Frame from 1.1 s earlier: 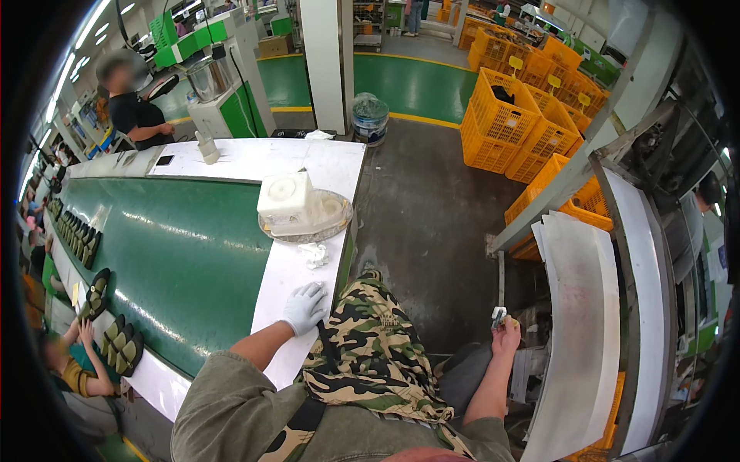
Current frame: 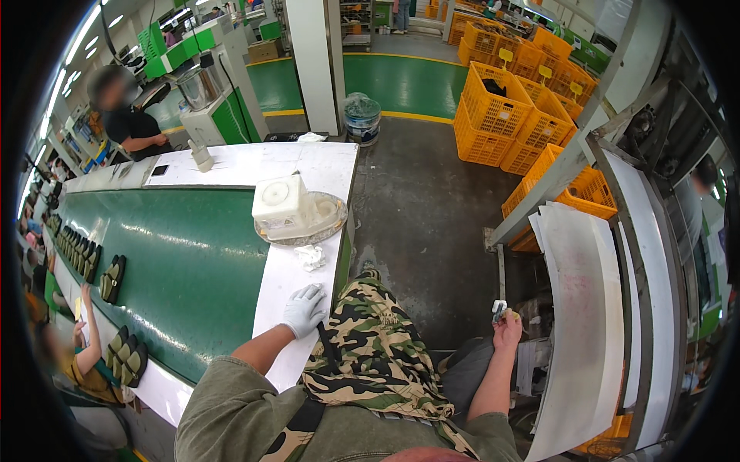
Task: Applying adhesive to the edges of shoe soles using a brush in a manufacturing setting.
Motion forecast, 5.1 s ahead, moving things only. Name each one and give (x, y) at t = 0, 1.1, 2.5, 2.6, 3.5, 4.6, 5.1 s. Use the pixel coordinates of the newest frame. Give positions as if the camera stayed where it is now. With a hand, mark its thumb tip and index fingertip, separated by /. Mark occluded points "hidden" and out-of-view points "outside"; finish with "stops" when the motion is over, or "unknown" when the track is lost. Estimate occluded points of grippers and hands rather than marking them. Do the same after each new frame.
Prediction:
yellow-handled glue brush: (503, 308) (501, 310) (503, 301) (501, 299) (486, 287) (419, 215) (349, 213)
right hand: (509, 310)/(510, 312) (508, 310)/(509, 311) (513, 300)/(511, 300) (512, 297)/(509, 297) (497, 283)/(493, 284) (420, 212)/(423, 211) (351, 210)/(354, 209)

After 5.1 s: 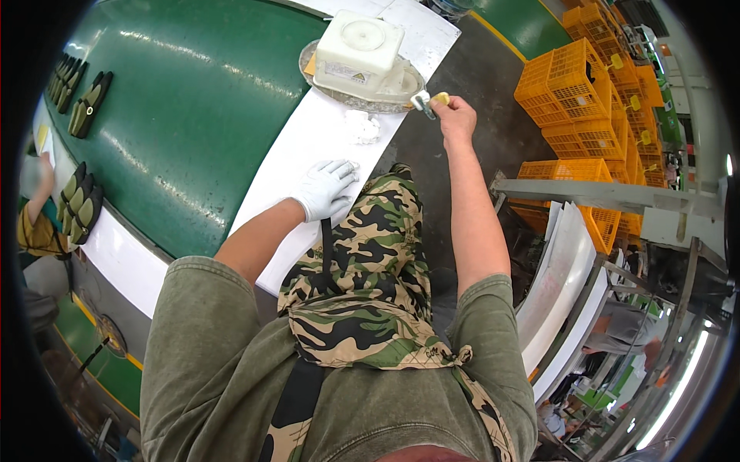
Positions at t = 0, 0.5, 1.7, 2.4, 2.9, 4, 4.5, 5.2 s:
yellow-handled glue brush: (429, 102) (430, 96) (433, 44) (428, 58) stops
right hand: (433, 100)/(437, 100) (433, 94)/(436, 95) (430, 50)/(435, 48) (423, 63)/(427, 63) (415, 64)/(419, 70) (450, 186)/(454, 187) (472, 276)/(478, 273) (486, 306)/(491, 307)

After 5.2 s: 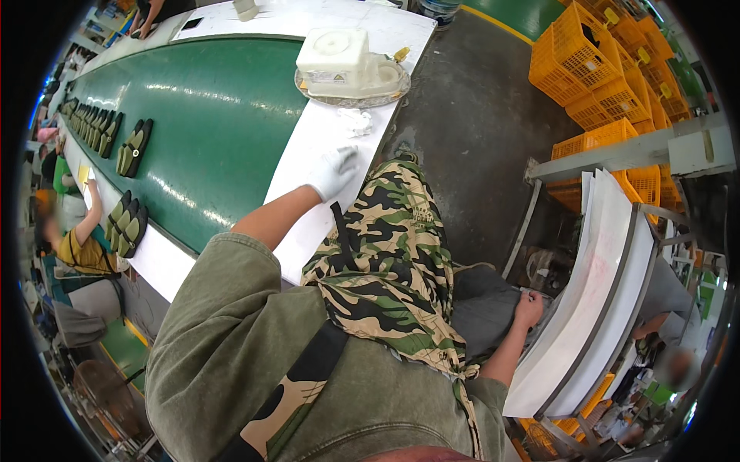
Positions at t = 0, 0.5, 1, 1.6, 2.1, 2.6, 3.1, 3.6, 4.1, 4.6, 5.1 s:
crumpled white rag: (356, 122) (352, 120) (363, 114) (377, 68) (374, 75) (374, 76) (373, 79) stops
left hand: (357, 171)/(358, 150) (355, 127)/(350, 117) (360, 126)/(360, 121) (342, 144)/(341, 127) (343, 145)/(343, 131) stops
right hand: (525, 292)/(532, 293) (525, 283)/(532, 282) (361, 126)/(375, 109) (383, 73)/(386, 69) (372, 84)/(376, 80) (368, 89)/(384, 76) (367, 92)/(379, 88) (371, 90)/(382, 83) (381, 91)/(382, 81) (372, 95)/(381, 87) (375, 88)/(377, 80)

